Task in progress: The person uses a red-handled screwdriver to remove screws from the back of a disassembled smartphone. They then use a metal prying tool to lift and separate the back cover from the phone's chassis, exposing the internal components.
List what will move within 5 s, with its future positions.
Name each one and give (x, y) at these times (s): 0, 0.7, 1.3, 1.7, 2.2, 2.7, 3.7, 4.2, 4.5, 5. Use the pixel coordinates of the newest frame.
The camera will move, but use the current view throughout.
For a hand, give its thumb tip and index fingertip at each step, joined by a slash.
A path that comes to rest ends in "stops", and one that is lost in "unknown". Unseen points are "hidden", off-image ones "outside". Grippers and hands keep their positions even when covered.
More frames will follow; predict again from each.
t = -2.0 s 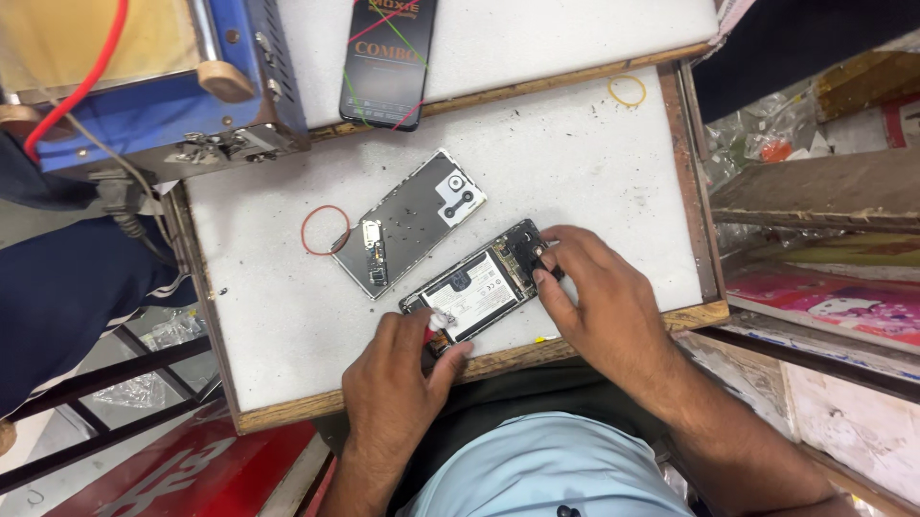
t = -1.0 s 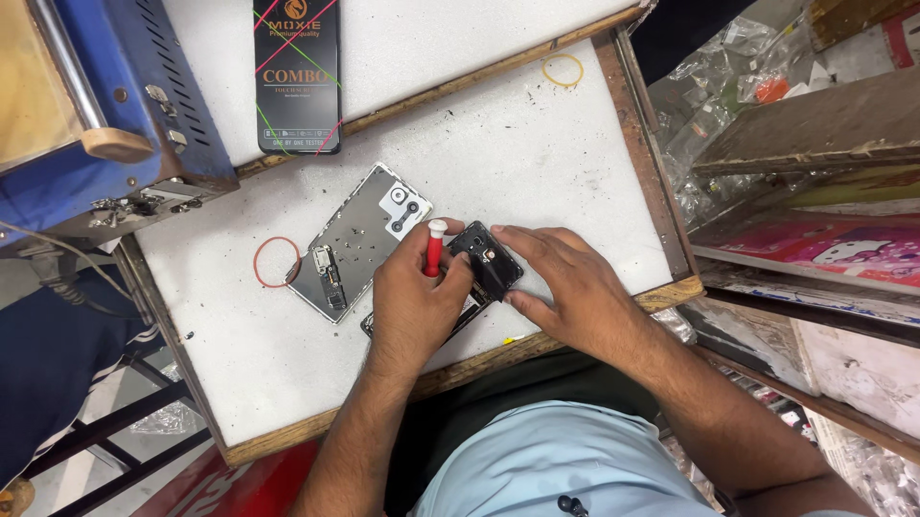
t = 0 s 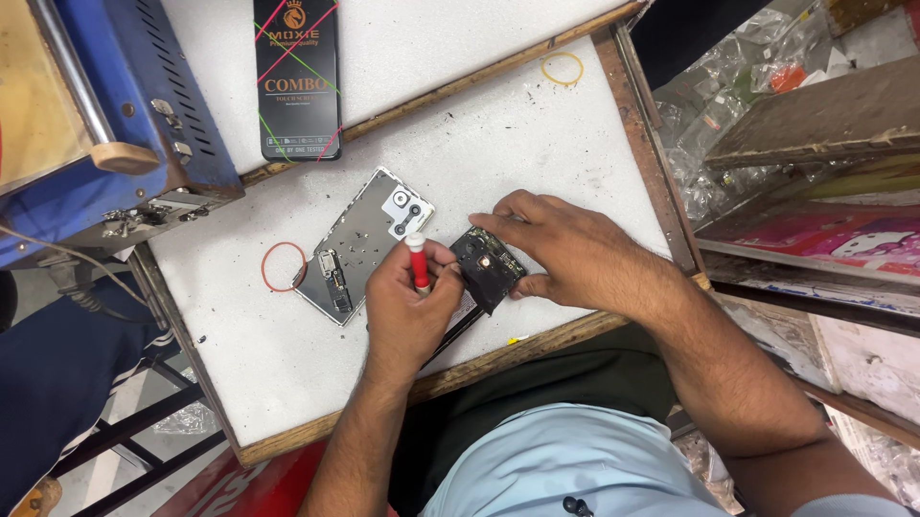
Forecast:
opened smartphone chassis with battery: (457, 294) (447, 303) (453, 294) (442, 294) (446, 290) (448, 292) (437, 296) (447, 297) stops
red-handled screwdriver: (420, 270) (266, 276) (391, 361) (239, 319) (259, 300) (247, 288) (236, 322) stops
black plastic motherboard cover: (484, 267) (340, 255) stops
left hand: (458, 266)/(454, 260) (298, 255)/(271, 241) (415, 370)/(380, 324) (264, 324)/(216, 285) (274, 312)/(245, 281) (276, 298)/(259, 289) (451, 371)/(397, 317) stops
right hand: (515, 303)/(468, 215) (525, 256)/(488, 220) (511, 279)/(498, 232) (505, 273)/(494, 250) (493, 298)/(486, 275) (502, 295)/(489, 279) (497, 353)/(455, 268) (444, 384)/(422, 297) (491, 294)/(460, 243) (506, 289)/(491, 256)

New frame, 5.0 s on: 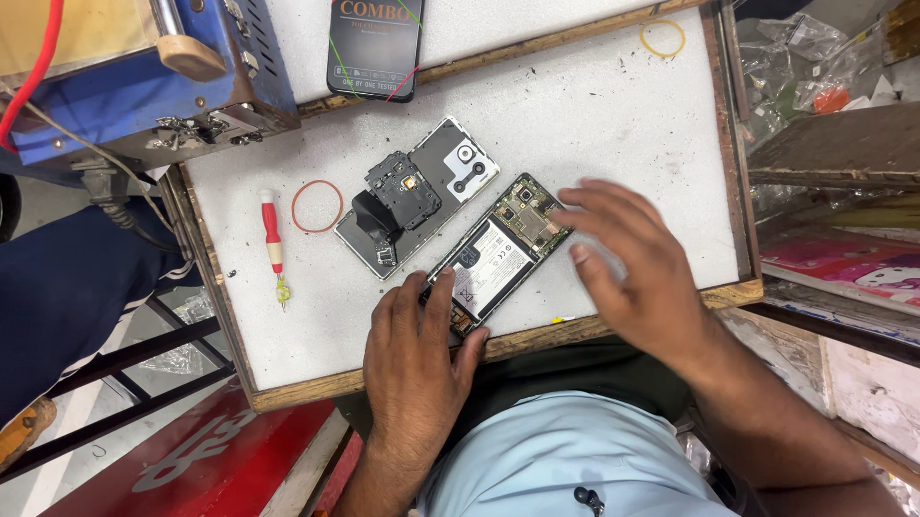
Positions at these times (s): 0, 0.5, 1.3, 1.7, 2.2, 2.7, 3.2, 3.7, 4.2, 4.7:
opened smartphone chassis with battery: (496, 257) (501, 256) (578, 202) (598, 188) (590, 197) (565, 210) (520, 232) (573, 243) (604, 227) (606, 230)
left hand: (485, 338)/(444, 276) (487, 337)/(451, 277) (544, 310)/(508, 266) (530, 281)/(523, 262) (535, 270)/(525, 261) (512, 305)/(465, 254) (462, 295)/(450, 250) (507, 315)/(508, 291) (506, 291)/(498, 264) (280, 262)/(247, 237)
right hand: (573, 258)/(558, 222) (549, 285)/(543, 255) (589, 236)/(567, 213) (596, 228)/(575, 204) (583, 238)/(553, 221) (580, 236)/(557, 207) (608, 221)/(593, 173) (622, 223)/(627, 130) (716, 152)/(601, 147) (681, 163)/(592, 191)

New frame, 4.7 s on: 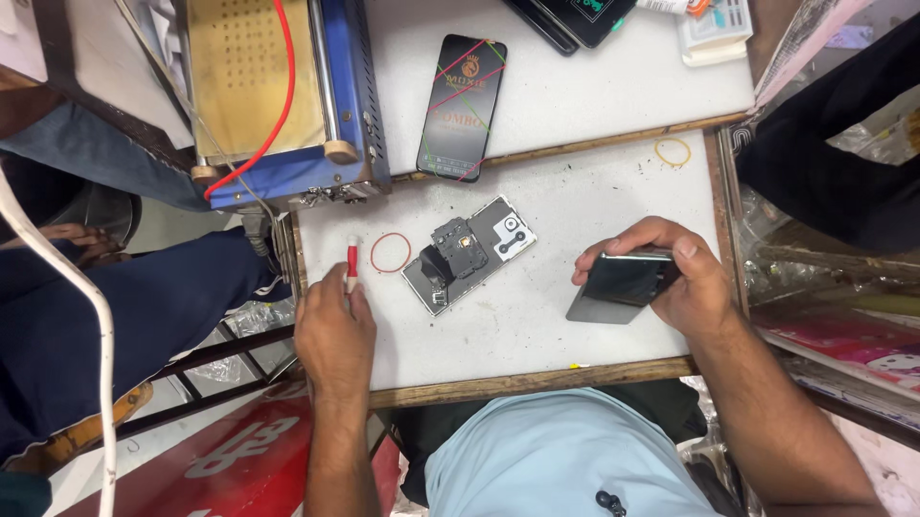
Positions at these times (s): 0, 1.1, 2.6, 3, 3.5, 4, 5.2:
opened smartphone chassis with battery: (621, 287) (597, 320) (643, 317) (638, 318) (636, 316) (619, 319) (545, 301)
left hand: (356, 289)/(335, 266) (465, 144)/(449, 127) (512, 240)/(506, 223) (629, 183)/(633, 162) (592, 239)/(587, 216) (562, 366)/(563, 338) (535, 361)/(539, 313)
right hand: (681, 241)/(612, 256) (593, 322)/(594, 304) (716, 303)/(712, 293) (713, 299)/(700, 289) (698, 294)/(689, 288) (682, 300)/(669, 298) (647, 296)/(633, 272)

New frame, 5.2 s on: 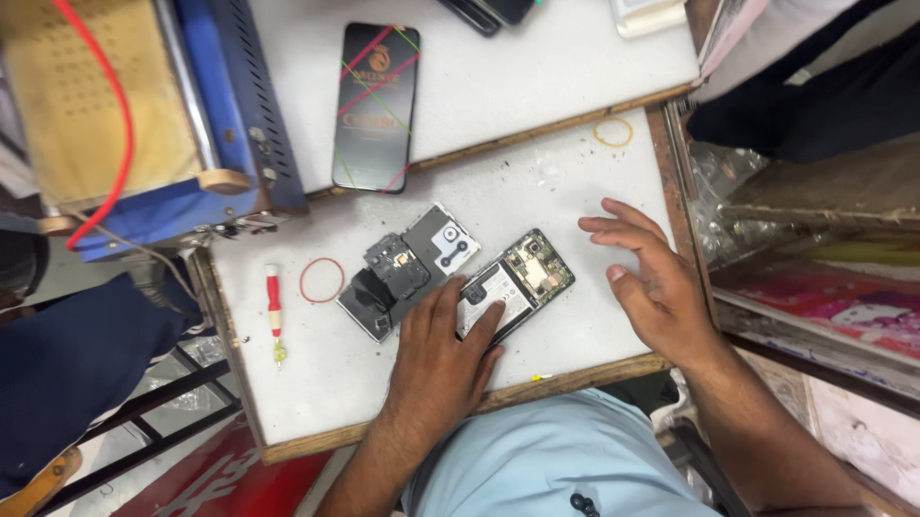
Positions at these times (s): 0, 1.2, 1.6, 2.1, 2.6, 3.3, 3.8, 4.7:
opened smartphone chassis with battery: (506, 289) (533, 293) (583, 301) (582, 294) (571, 295) (569, 300) (565, 300) (516, 272)
left hand: (500, 353)/(500, 303) (484, 316)/(477, 296) (530, 345)/(531, 342) (534, 327)/(541, 337) (525, 328)/(537, 335) (534, 302)/(539, 305) (526, 311)/(536, 314) (517, 308)/(519, 282)
right hand: (612, 276)/(596, 253) (573, 362)/(567, 327) (586, 311)/(583, 274) (589, 301)/(587, 267) (580, 299)/(577, 272) (576, 303)/(571, 273) (574, 302)/(564, 278) (572, 346)/(560, 281)

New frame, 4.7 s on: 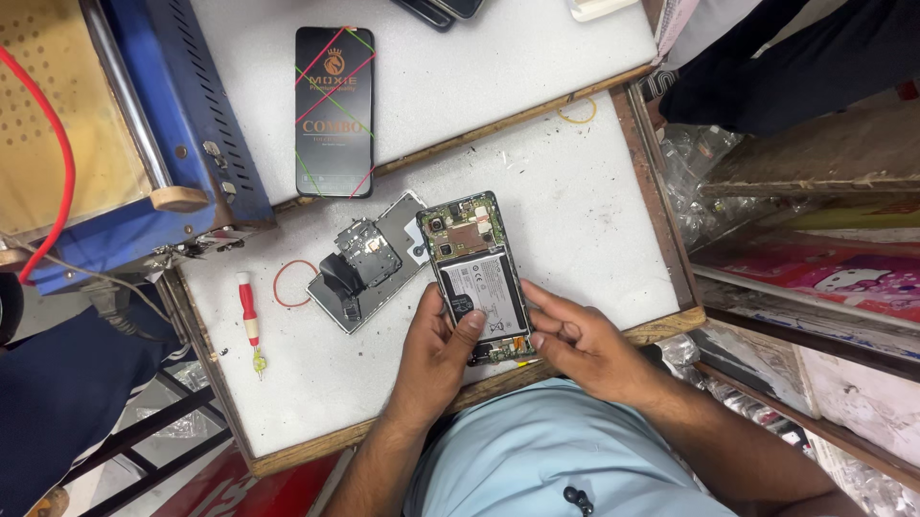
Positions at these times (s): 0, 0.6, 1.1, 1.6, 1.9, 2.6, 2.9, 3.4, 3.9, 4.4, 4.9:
opened smartphone chassis with battery: (476, 280) (485, 296) (480, 299) (479, 296) (483, 299) (487, 303) (482, 302) (485, 298) (486, 298) (494, 309) (498, 312)
left hand: (480, 313)/(480, 289) (485, 327)/(487, 297) (479, 324)/(480, 296) (479, 323)/(479, 291) (483, 326)/(481, 300) (483, 329)/(485, 303) (484, 330)/(484, 306) (485, 325)/(483, 293) (487, 325)/(485, 296) (492, 333)/(493, 300) (494, 337)/(494, 307)
right hand: (539, 341)/(520, 282) (531, 313)/(511, 290) (525, 313)/(503, 280) (524, 306)/(496, 280) (514, 272)/(503, 287) (523, 279)/(498, 281) (525, 291)/(513, 299) (528, 297)/(507, 289) (549, 257)/(526, 227) (528, 245)/(499, 221) (544, 243)/(509, 224)

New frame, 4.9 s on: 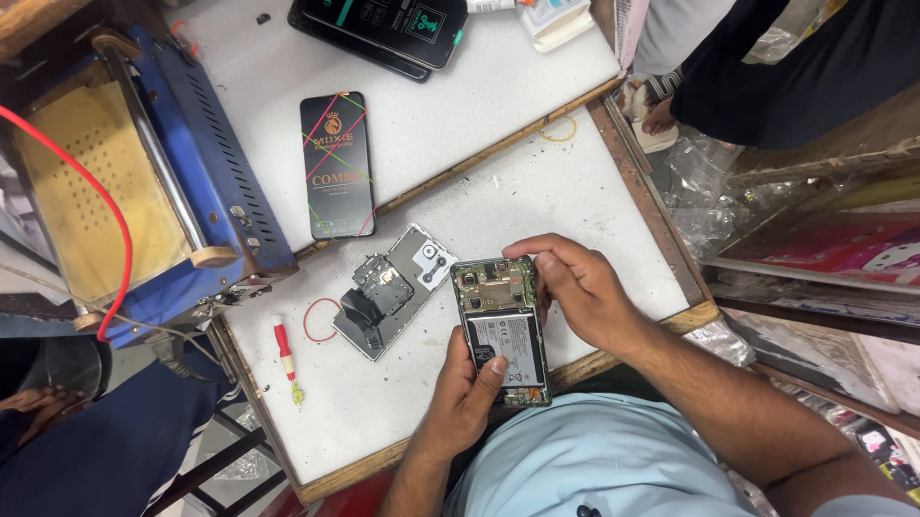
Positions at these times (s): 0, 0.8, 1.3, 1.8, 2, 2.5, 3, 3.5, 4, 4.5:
opened smartphone chassis with battery: (500, 332) (504, 338) (496, 336) (500, 337) (500, 338) (506, 334) (518, 336) (526, 355) stops
left hand: (498, 356)/(500, 327) (501, 363)/(503, 334) (495, 361)/(498, 334) (496, 362)/(499, 336) (496, 363)/(499, 335) (504, 360)/(500, 339) (466, 304)/(467, 289) (489, 307)/(463, 313) (489, 302)/(459, 318) (468, 305)/(466, 307)
right hand: (537, 263)/(503, 248) (538, 271)/(512, 259) (536, 303)/(510, 252) (539, 283)/(511, 256) (540, 303)/(515, 260) (535, 292)/(511, 268) (518, 321)/(501, 288) (513, 331)/(507, 307) (506, 338)/(510, 297) (506, 331)/(499, 305)

